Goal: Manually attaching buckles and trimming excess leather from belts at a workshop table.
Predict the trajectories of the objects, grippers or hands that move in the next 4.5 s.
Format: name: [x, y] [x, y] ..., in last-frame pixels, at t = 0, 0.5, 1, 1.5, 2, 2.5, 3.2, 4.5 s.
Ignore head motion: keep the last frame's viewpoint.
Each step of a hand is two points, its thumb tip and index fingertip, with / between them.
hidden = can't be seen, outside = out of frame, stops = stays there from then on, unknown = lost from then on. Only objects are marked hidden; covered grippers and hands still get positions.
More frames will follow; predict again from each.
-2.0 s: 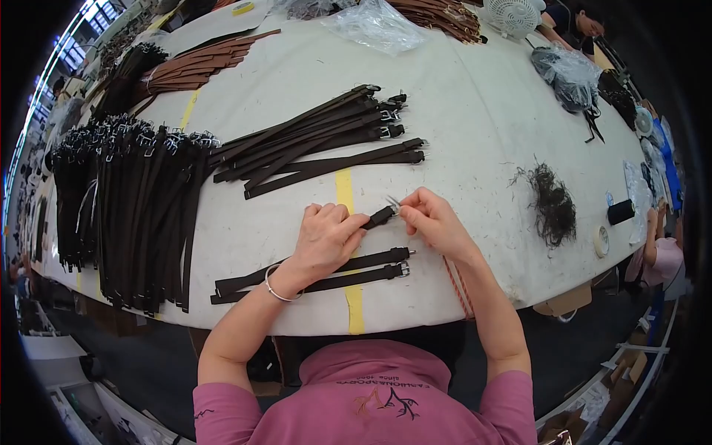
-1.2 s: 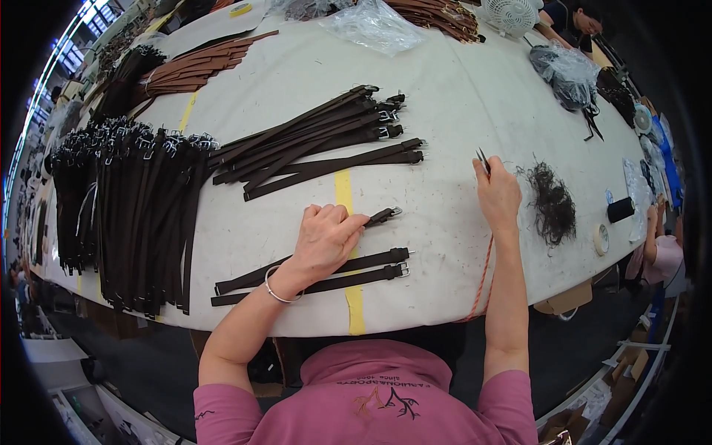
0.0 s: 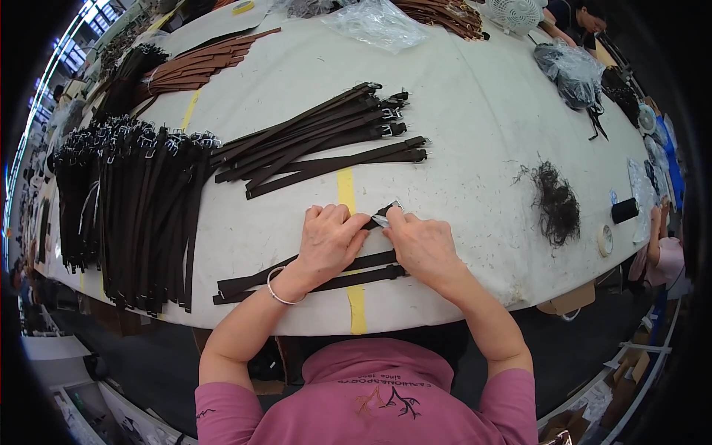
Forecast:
metal thread snips: [383, 221] [442, 177] [436, 182] [532, 174] [446, 180] [445, 187] [419, 199] [388, 179]
dark leather belt with buckle: hidden [375, 235] [280, 272] [280, 275] [342, 269] stops
dark leather belt with buckle: [356, 264] [356, 264] [371, 240] [376, 239] [327, 275] stops
dark leather belt with buckle: [318, 286] [318, 286] [259, 280] [264, 277] [324, 284] stops
dark leather belt with buckle: [349, 161] [349, 161] [349, 161] [349, 161] [367, 172] [347, 220] [397, 204] [390, 213]
dark leather belt with buckle: [318, 169] [318, 169] [318, 169] [318, 169] [351, 173] [331, 188] stops
right hand: [389, 230]/[400, 226] [440, 183]/[446, 186] [435, 189]/[443, 191] [525, 174]/[535, 178] [436, 188]/[445, 178] [436, 193]/[442, 186] [417, 206]/[414, 194] [392, 198]/[395, 203]

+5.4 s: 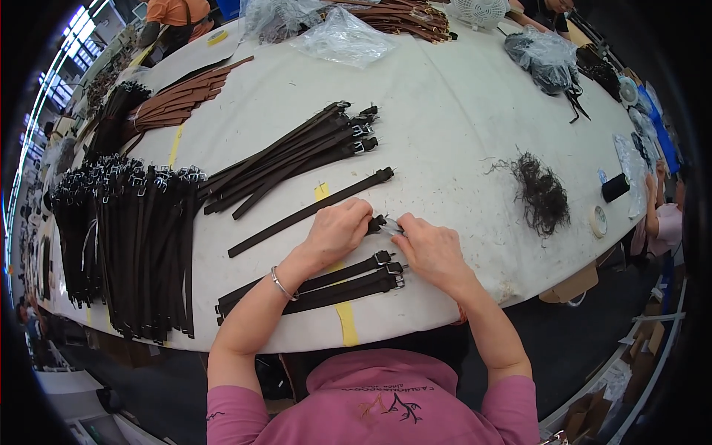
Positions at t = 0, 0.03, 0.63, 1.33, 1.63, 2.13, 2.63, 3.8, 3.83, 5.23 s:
metal thread snips: [393, 227] [393, 227] [385, 223] [389, 214] [388, 213] [382, 229] [378, 222] [375, 220] [376, 221] [388, 212]
dark leather belt with buckle: [375, 225] [375, 225] [376, 222] [370, 219] [372, 218] [374, 217] [370, 211] [371, 212] [372, 212] [327, 251]
left hand: [369, 218]/[368, 215] [369, 218]/[368, 215] [370, 218]/[370, 214] [360, 209]/[357, 207] [362, 220]/[362, 207] [360, 224]/[360, 221] [361, 221]/[357, 218] [358, 220]/[356, 216] [358, 220]/[355, 216] [344, 194]/[342, 204]
right hand: [398, 239]/[405, 229] [397, 238]/[405, 229] [396, 233]/[399, 228] [405, 222]/[405, 219] [397, 220]/[403, 218] [387, 242]/[398, 234] [383, 233]/[393, 231] [388, 238]/[392, 230] [388, 238]/[392, 230] [389, 224]/[388, 210]

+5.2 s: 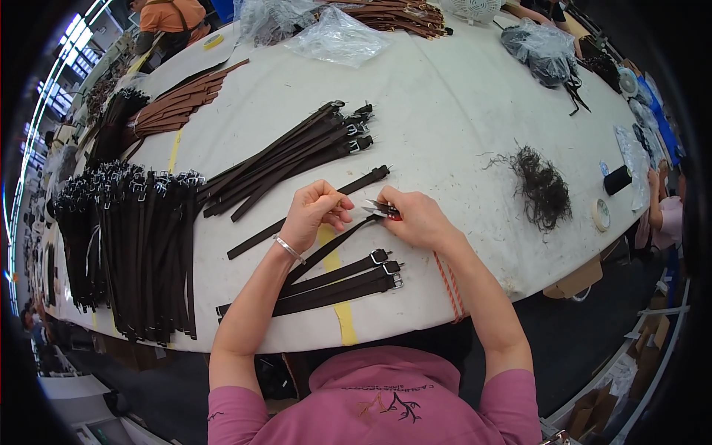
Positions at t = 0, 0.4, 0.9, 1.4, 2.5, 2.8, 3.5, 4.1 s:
metal thread snips: [385, 210] [400, 234] [394, 192] [394, 194] [393, 221] [391, 222] [392, 225] [381, 230]
dark leather belt with buckle: [325, 250] [354, 244] [366, 226] [378, 221] [380, 218] [380, 219] [371, 225] [372, 225]
left hand: [340, 193]/[338, 204] [349, 222]/[345, 220] [351, 228]/[357, 220] [374, 216]/[373, 210] [370, 221]/[370, 217] [369, 222]/[369, 217] [360, 226]/[359, 222] [363, 232]/[363, 220]
right hand: [386, 223]/[385, 208] [402, 240]/[400, 227] [388, 209]/[395, 214] [389, 207]/[395, 213] [396, 237]/[409, 230] [395, 233]/[407, 228] [397, 233]/[407, 228] [394, 240]/[401, 237]

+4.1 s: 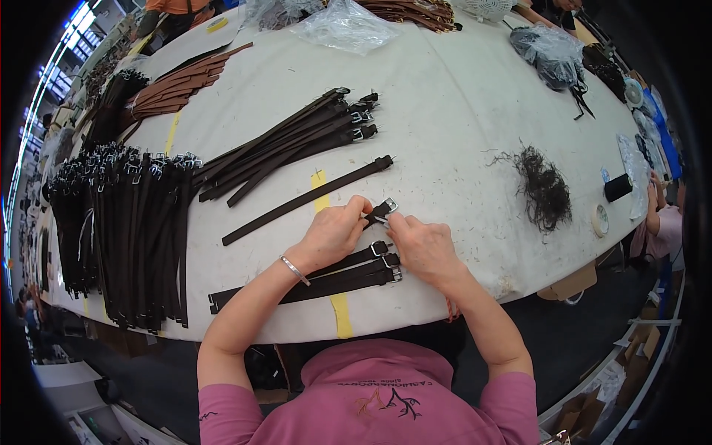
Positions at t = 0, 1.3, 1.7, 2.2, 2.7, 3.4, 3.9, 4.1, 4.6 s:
metal thread snips: [382, 221] [384, 223] [383, 222] [382, 222] [380, 221] [381, 223] [390, 217] [421, 209] [437, 214]
dark leather belt with buckle: [373, 216] [376, 211] [376, 211] [377, 210] [377, 210] [376, 211] [374, 213] [329, 251] [329, 251]
left hand: [363, 222]/[363, 210] [364, 217]/[362, 215] [365, 219]/[362, 216] [365, 219]/[362, 216] [365, 218]/[361, 216] [364, 214]/[361, 213] [363, 212]/[359, 210] [364, 196]/[360, 199] [424, 203]/[422, 210]
right hand: [394, 232]/[401, 229] [392, 233]/[401, 228] [403, 240]/[401, 228] [403, 240]/[401, 228] [390, 230]/[398, 227] [389, 234]/[397, 226] [393, 224]/[402, 218] [418, 219]/[422, 214] [421, 216]/[428, 193]

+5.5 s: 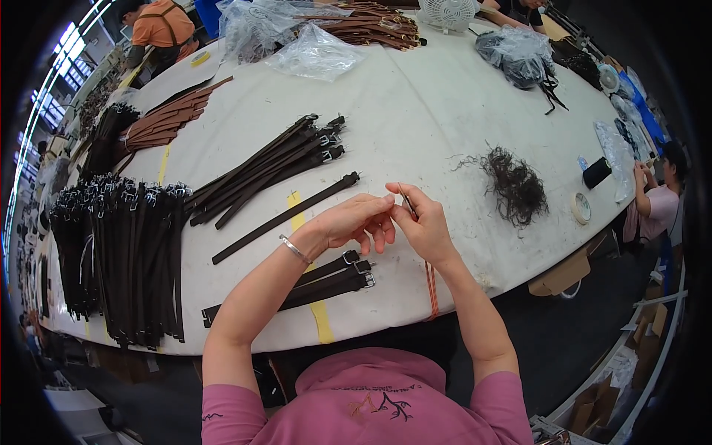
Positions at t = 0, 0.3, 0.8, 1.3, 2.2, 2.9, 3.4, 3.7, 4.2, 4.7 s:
metal thread snips: [408, 204] [409, 199] [467, 155] [433, 177] [352, 230] [352, 231] [369, 218] [368, 220] [382, 218] [375, 240]
dark leather belt with buckle: [305, 267] [305, 267] [326, 234] [330, 226] [335, 226] [337, 226] [335, 225] [336, 225] [337, 249] [342, 247]
left hand: [393, 192]/[396, 224] [370, 209]/[373, 222] [317, 249]/[313, 245] [312, 248]/[326, 230] [322, 252]/[332, 229] [321, 253]/[331, 230] [310, 249]/[331, 228] [313, 249]/[331, 229] [322, 265]/[327, 251] [331, 264]/[335, 247]
right hand: [397, 203]/[394, 196] [402, 204]/[406, 205] [470, 163]/[476, 162] [535, 147]/[543, 158] [359, 237]/[370, 230] [362, 240]/[367, 231] [369, 222]/[376, 220] [367, 227]/[378, 219] [382, 222]/[393, 218] [376, 249]/[386, 242]

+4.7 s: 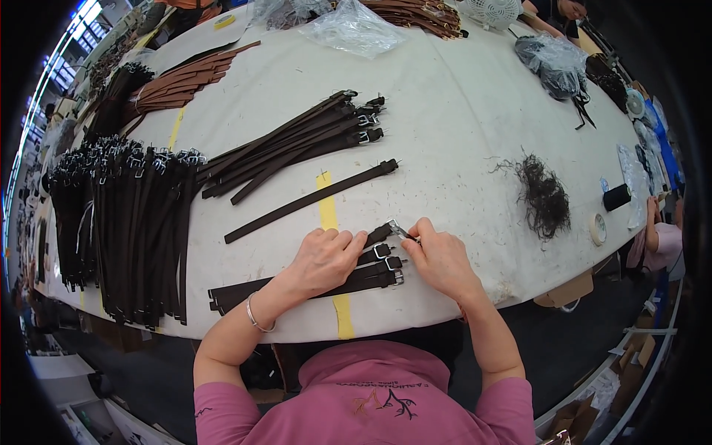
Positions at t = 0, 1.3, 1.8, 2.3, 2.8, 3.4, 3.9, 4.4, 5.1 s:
metal thread snips: [405, 234] [411, 226] [398, 233] [400, 233] [430, 207] [406, 188] [412, 172] [408, 171] [415, 181]
dark leather belt with buckle: [370, 238] [372, 237] [373, 238] [373, 237] [324, 269] stops
dark leather belt with buckle: [310, 198] [310, 198] [310, 198] [310, 198] [332, 190] [378, 198] [379, 202] stops
left hand: [355, 254]/[362, 236] [352, 254]/[363, 236] [352, 255]/[363, 235] [352, 253]/[363, 235] [336, 224]/[330, 213] [376, 209]/[373, 195] [376, 213]/[374, 201] [376, 216]/[374, 204] [377, 211]/[370, 199]
right hand: [406, 244]/[416, 237] [413, 234]/[423, 227] [402, 243]/[412, 235] [401, 240]/[410, 234] [430, 220]/[433, 215] [402, 201]/[404, 197] [407, 183]/[410, 189] [404, 189]/[404, 193] [411, 195]/[403, 193]

